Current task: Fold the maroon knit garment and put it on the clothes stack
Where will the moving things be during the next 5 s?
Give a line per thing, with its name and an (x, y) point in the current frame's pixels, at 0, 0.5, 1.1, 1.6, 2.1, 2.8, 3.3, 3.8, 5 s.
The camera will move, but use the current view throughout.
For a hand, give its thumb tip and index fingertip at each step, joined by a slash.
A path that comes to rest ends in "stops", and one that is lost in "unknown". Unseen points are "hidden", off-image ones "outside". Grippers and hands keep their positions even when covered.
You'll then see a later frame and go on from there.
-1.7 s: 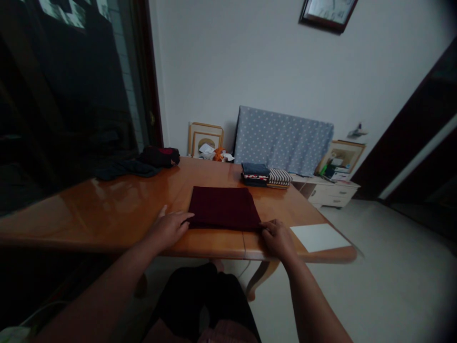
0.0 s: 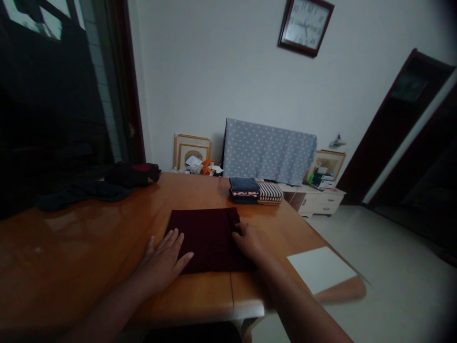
maroon knit garment: (206, 238) (208, 238) (211, 239) (213, 242) (215, 241) (217, 240) (216, 240) (214, 243) (210, 242)
left hand: (190, 256)/(185, 237) (191, 255)/(184, 236) (191, 254)/(184, 236) (242, 217)/(235, 220) (237, 220)/(235, 222) (237, 224)/(235, 224) (233, 209)/(232, 213) (189, 223)/(191, 226) (195, 228)/(188, 224)
right hand: (236, 233)/(234, 228) (236, 217)/(236, 212) (252, 215)/(248, 218) (255, 214)/(255, 215) (253, 213)/(255, 214) (252, 216)/(253, 215) (254, 208)/(251, 211) (236, 221)/(235, 212) (233, 216)/(234, 211)

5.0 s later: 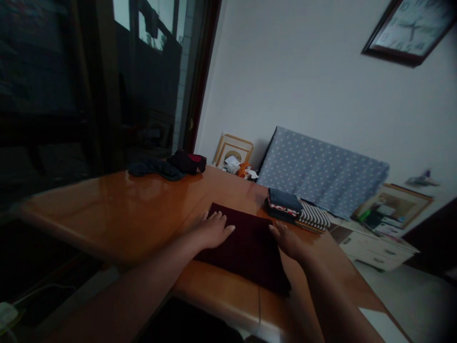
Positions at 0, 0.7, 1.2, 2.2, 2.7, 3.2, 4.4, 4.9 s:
left hand: (235, 226)/(227, 219) (237, 225)/(225, 211) (237, 225)/(225, 211) (237, 225)/(225, 211) (236, 225)/(226, 212) (241, 235)/(226, 212) (242, 235)/(232, 215) (223, 233)/(223, 225)
right hand: (270, 227)/(271, 222) (258, 223)/(267, 220) (254, 241)/(265, 232) (269, 243)/(276, 246) unknown

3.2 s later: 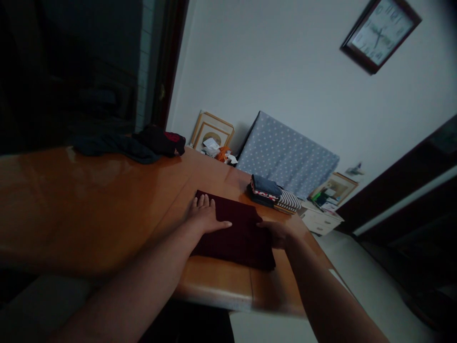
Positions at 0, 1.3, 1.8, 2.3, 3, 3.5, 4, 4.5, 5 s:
maroon knit garment: (233, 232) (232, 230) (233, 230) (235, 231) (238, 230) (236, 225) (238, 225) (240, 222) (232, 210)
left hand: (231, 223)/(213, 200) (232, 224)/(220, 204) (216, 225)/(213, 216) (209, 239)/(208, 227) (218, 266)/(221, 245) (249, 264)/(245, 249) (202, 250)/(211, 235) (204, 231)/(210, 225) (215, 192)/(209, 196)
right hand: (257, 227)/(251, 226) (259, 234)/(260, 238) (259, 236)/(258, 238) unknown

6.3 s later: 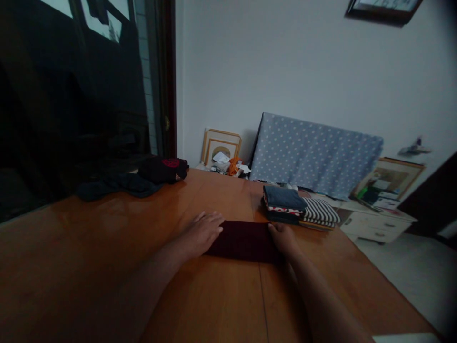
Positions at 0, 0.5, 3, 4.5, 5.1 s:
maroon knit garment: (239, 240) (240, 240) (239, 240) (220, 238) (203, 240)
left hand: (220, 228)/(224, 220) (226, 240)/(225, 224) (227, 225)/(227, 219) (201, 235)/(207, 221) (194, 230)/(206, 220)
right hand: (269, 225)/(269, 234) (269, 220)/(270, 219) (267, 232)/(267, 235) (229, 220)/(230, 218) (196, 225)/(201, 220)

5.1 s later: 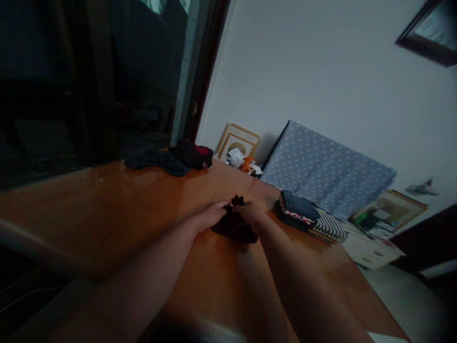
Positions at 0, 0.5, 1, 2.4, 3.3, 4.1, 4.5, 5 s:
maroon knit garment: (234, 224) (230, 224) (233, 220) (240, 221) (238, 221) (236, 221) (234, 222) (251, 240)
left hand: (228, 214)/(237, 209) (231, 203)/(229, 194) (226, 212)/(229, 197) (237, 211)/(233, 203) (235, 216)/(232, 203) (233, 213)/(234, 205) (231, 217)/(235, 206) (243, 199)/(259, 213)
right hand: (230, 210)/(234, 207) (231, 205)/(230, 209) (247, 210)/(243, 204) (247, 239)/(253, 222) (250, 236)/(253, 222) (259, 234)/(253, 217) (247, 237)/(244, 220) (270, 221)/(263, 217)

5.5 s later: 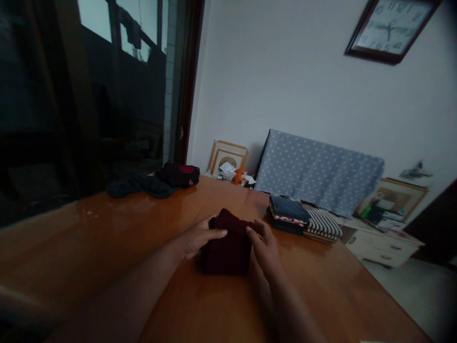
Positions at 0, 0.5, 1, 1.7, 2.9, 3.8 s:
maroon knit garment: (228, 245) (224, 255) (223, 258) (226, 257) (229, 244) (231, 242)
left hand: (228, 234)/(231, 220) (226, 240)/(237, 226) (227, 229)/(233, 224) (228, 225)/(236, 229) (222, 226)/(232, 221) (226, 223)/(234, 219)
right hand: (248, 229)/(249, 221) (237, 250)/(235, 242) (244, 257)/(239, 251) (242, 248)/(241, 243) (249, 227)/(246, 221) (264, 220)/(248, 221)

